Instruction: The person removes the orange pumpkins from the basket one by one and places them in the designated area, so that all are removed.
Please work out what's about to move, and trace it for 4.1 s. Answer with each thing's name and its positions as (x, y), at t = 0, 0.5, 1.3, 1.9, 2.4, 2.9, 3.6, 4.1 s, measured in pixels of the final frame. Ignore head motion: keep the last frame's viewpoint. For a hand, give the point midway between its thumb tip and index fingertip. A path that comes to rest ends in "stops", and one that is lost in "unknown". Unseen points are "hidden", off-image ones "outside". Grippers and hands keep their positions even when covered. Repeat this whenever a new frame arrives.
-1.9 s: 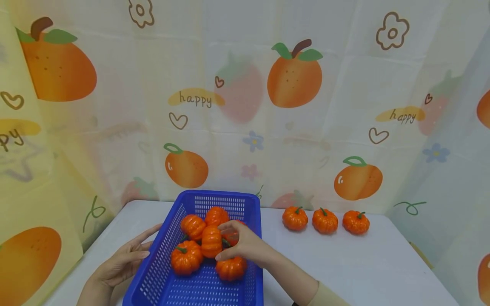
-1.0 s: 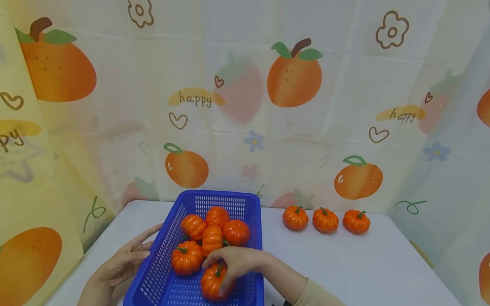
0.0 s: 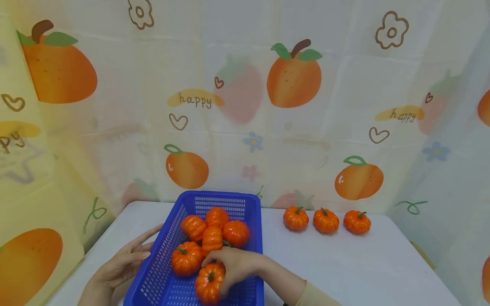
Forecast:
small orange pumpkin: (211, 283) (212, 262) (257, 210) (288, 216) (299, 228) (301, 242) stops
right hand: (208, 280) (207, 258) (253, 208) (284, 212) (296, 225) (298, 237) stops

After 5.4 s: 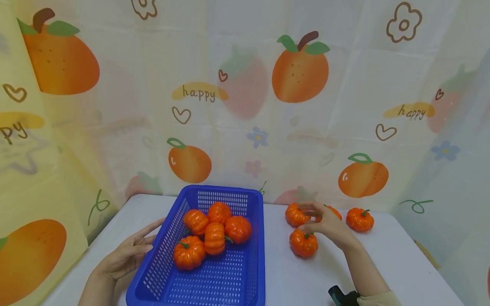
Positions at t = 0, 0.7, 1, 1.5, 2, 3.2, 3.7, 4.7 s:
small orange pumpkin: (214, 239) (214, 239) (214, 239) (214, 239) (216, 249) (232, 217) (245, 209) (299, 199)
right hand: (293, 216) (248, 216) (228, 221) (213, 227) (209, 241) (225, 211) (239, 204) (292, 196)

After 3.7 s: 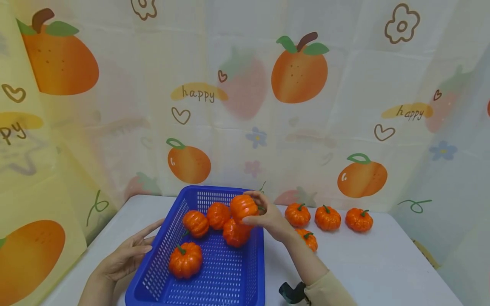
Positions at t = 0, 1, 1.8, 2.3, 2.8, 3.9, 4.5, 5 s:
small orange pumpkin: (244, 209) (298, 199) (330, 215) (337, 232) (339, 240) (337, 245) stops
right hand: (239, 204) (291, 196) (325, 212) (332, 230) (335, 238) (334, 242) (338, 230) (337, 215)

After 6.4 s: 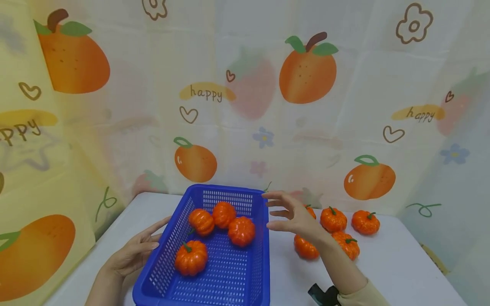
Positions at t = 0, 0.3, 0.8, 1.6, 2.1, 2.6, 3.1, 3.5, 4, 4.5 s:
small orange pumpkin: (191, 258) (191, 258) (191, 258) (191, 258) (191, 264) (194, 281) (200, 272) (207, 245) (232, 215) (267, 203)
right hand: (260, 208) (234, 214) (204, 224) (186, 249) (192, 262) (194, 272) (197, 269) (201, 242) (232, 210) (264, 199)

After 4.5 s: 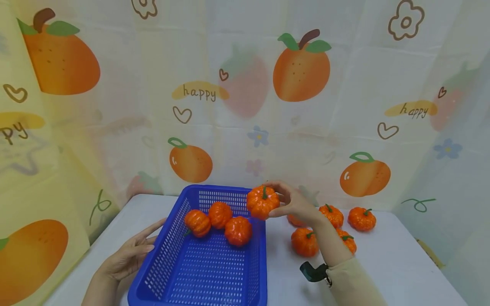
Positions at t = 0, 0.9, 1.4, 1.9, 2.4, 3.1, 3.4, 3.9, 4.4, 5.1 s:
small orange pumpkin: (263, 202) (339, 200) (364, 219) (374, 238) (373, 244) stops
right hand: (260, 198) (337, 196) (362, 216) (371, 235) (370, 238) (372, 242) (374, 237) (385, 213) (350, 199) (289, 203)

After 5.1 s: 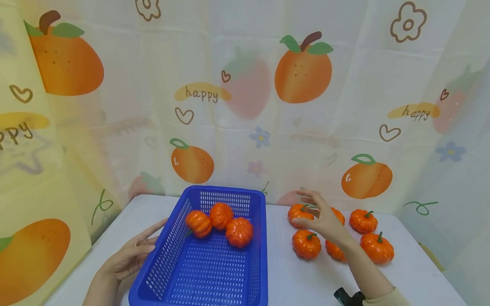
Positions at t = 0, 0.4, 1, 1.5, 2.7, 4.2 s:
small orange pumpkin: (240, 233) (240, 233) (240, 233) (240, 233) (225, 243) (253, 222)
right hand: (290, 204) (260, 206) (227, 209) (220, 217) (215, 244) (253, 220)

